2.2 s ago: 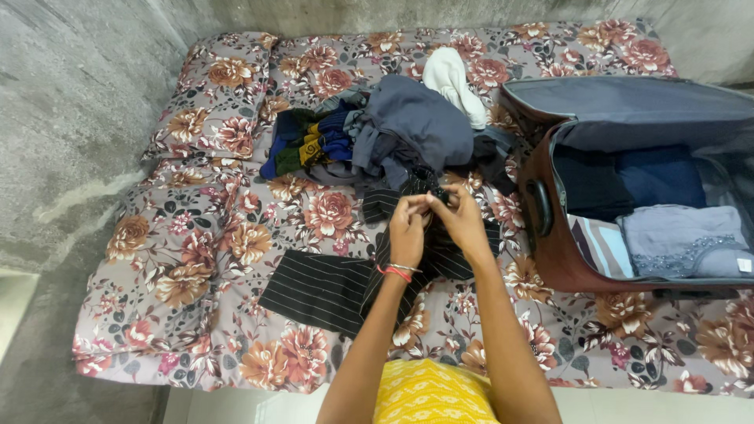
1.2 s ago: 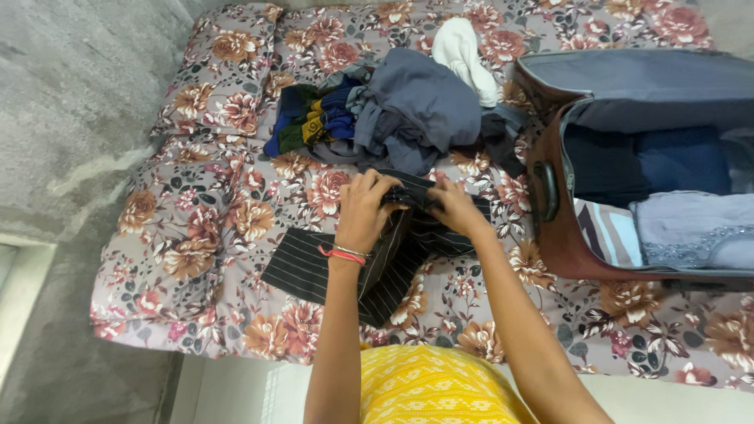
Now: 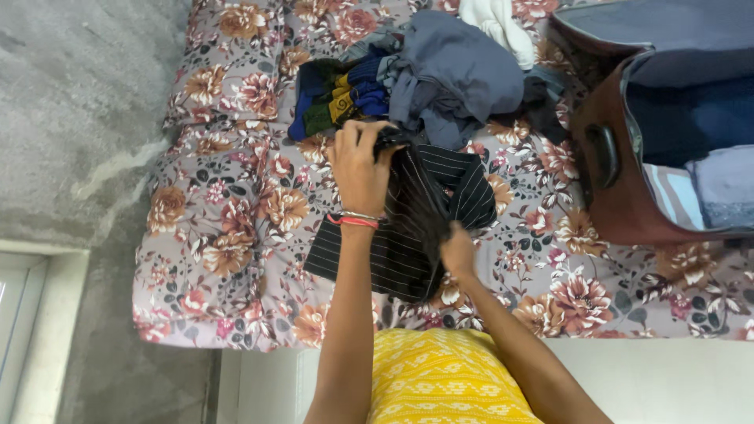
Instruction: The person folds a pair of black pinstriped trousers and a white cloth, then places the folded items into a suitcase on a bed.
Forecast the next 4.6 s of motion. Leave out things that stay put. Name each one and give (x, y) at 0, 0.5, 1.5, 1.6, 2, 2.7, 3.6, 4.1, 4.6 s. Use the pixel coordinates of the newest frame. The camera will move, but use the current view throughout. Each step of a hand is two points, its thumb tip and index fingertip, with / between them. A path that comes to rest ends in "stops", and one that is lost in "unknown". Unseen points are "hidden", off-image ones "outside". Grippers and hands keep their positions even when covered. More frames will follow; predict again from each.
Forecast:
black pinstriped trousers: (410, 221) (561, 122) (393, 180) (402, 195) (412, 211) (374, 222) (378, 225) (358, 223) (351, 237)
left hand: (397, 147)/(385, 126) (394, 134)/(386, 122) (279, 220)/(276, 201) (288, 235)/(286, 223) (311, 242)/(310, 256) (275, 261)/(286, 266) (384, 271)/(369, 262) (297, 212)/(288, 223) (377, 267)/(374, 257)
right hand: (447, 239)/(451, 224) (704, 130)/(753, 108) (436, 214)/(441, 197) (430, 237)/(433, 221) (427, 252)/(431, 239) (381, 274)/(381, 261) (434, 201)/(436, 190) (395, 212)/(391, 206) (486, 221)/(499, 195)

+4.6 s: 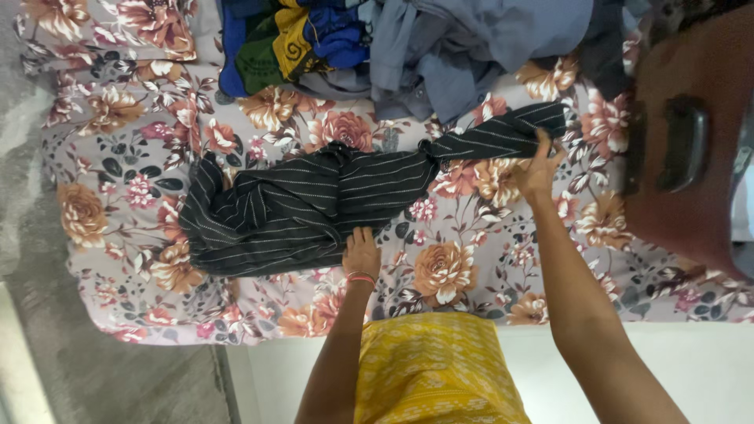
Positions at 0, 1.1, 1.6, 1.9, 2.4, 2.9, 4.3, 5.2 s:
black pinstriped trousers: (336, 200) (380, 198) (362, 197) (358, 198) (356, 205) (388, 205) (376, 217) (335, 234)
left hand: (372, 245)/(368, 233) (372, 265)/(373, 255) (369, 238)/(381, 248) (367, 236)/(381, 241) (372, 261)/(385, 254) (377, 267)/(378, 260) (286, 251)/(284, 248) (384, 244)/(377, 229)
right hand: (514, 169)/(540, 136) (639, 119)/(654, 112) (564, 168)/(547, 171) (549, 171)/(522, 183) (516, 141)/(505, 145) (596, 224)/(617, 227) (430, 253)/(436, 228) (391, 231)/(403, 214)

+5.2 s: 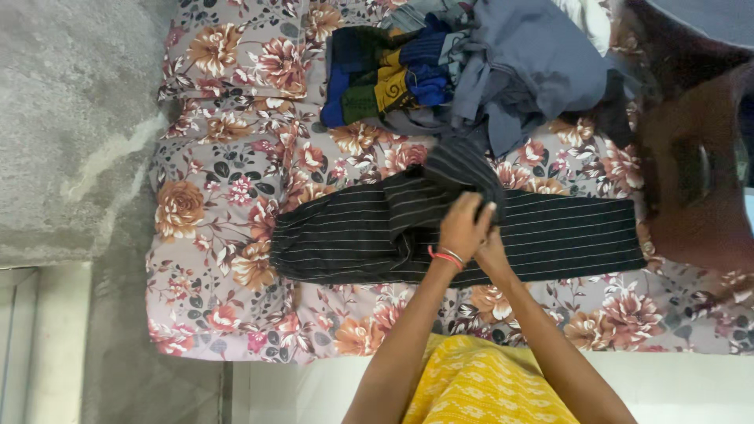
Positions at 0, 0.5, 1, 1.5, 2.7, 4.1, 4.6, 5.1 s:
black pinstriped trousers: (430, 224) (449, 223) (447, 227) (449, 230) (443, 226) (466, 215) (466, 214) (449, 215)
left hand: (492, 204)/(482, 198) (485, 266)/(466, 230) (453, 270)/(458, 263) (462, 294)/(462, 281) (448, 288)/(443, 284) (443, 195)/(443, 191) (458, 191)/(453, 171) (484, 251)/(472, 226)
right hand: (468, 232)/(475, 222) (559, 224)/(556, 220) (536, 272)/(535, 272) (551, 228)/(547, 196) (595, 244)/(602, 242) (599, 198)/(597, 196) (596, 202)/(603, 185) (580, 230)/(614, 221)

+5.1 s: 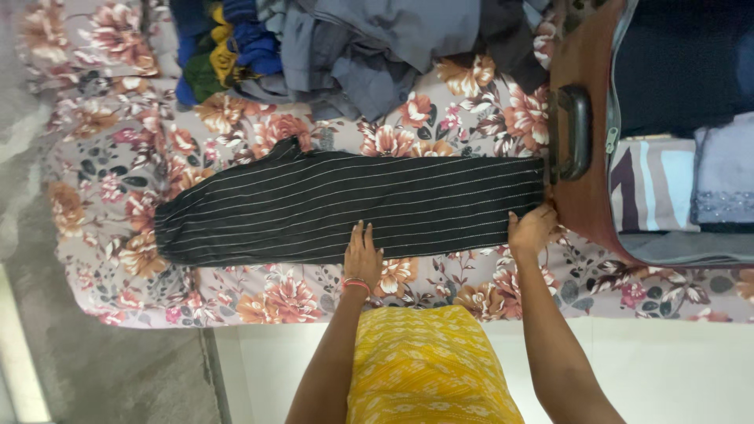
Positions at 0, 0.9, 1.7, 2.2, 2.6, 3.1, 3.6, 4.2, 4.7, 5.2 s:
black pinstriped trousers: (351, 207) (281, 233) (267, 223) (271, 221) (393, 218) (379, 222) (374, 214) (367, 211) (365, 207) (342, 205)
left hand: (382, 249)/(369, 223) (353, 229)/(356, 230) (224, 238)/(226, 223) (231, 238)/(228, 220) (341, 233)/(337, 214) (329, 237)/(328, 222) (290, 233)/(282, 220) (288, 240)/(282, 241) (283, 235)/(289, 237) (225, 203)/(228, 207)
right hand: (511, 215)/(550, 205) (349, 268)/(341, 236) (379, 237)/(387, 235) (372, 232)/(375, 228) (502, 225)/(511, 218) (430, 247)/(435, 231) (383, 251)/(391, 226) (432, 240)/(455, 222) (449, 230)/(451, 234) (491, 215)/(492, 217)

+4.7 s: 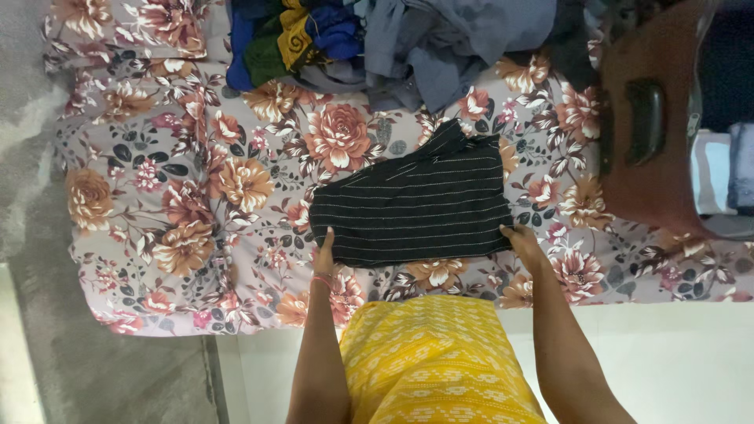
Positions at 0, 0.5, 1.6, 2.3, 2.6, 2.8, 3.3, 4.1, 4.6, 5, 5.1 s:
black pinstriped trousers: (415, 205) (429, 195) (436, 199) (476, 206) (479, 195) (481, 187) (479, 184) (465, 183) (469, 182) (472, 215) (462, 215)
left hand: (332, 233)/(333, 237) (308, 194)/(303, 200) (351, 224)/(334, 217) (478, 245)/(466, 213) (496, 255)/(489, 223) (486, 251)/(480, 220) (471, 243)/(475, 207) (426, 228)/(446, 209) (431, 229)/(439, 205) (428, 226)/(420, 226) (419, 218)/(414, 224)
right hand: (499, 224)/(497, 229) (574, 200)/(572, 203) (482, 235)/(482, 226) (459, 211)/(463, 201) (505, 192)/(501, 185) (515, 186)/(518, 177) (493, 215)/(486, 188) (533, 208)/(496, 195) (531, 221)/(503, 193) (522, 214)/(520, 208) (513, 203)/(516, 214)

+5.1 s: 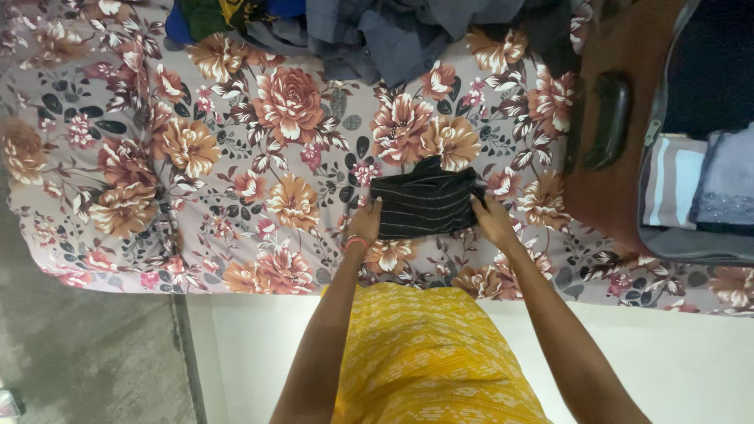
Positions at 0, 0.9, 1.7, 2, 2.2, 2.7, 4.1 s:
black pinstriped trousers: (424, 204) (425, 186) (431, 207) (434, 208) (444, 214) (484, 236) (693, 178)
left hand: (379, 202)/(376, 205) (426, 199)/(410, 166) (397, 193)/(383, 175) (397, 186)/(391, 164) (405, 190)/(403, 163) (441, 207)/(444, 175) (640, 178)/(649, 137)
right hand: (476, 200)/(479, 210) (431, 181)/(438, 153) (458, 189)/(464, 191) (474, 196)/(474, 194) (493, 208)/(497, 202) (542, 242)/(546, 230) (740, 159)/(747, 142)

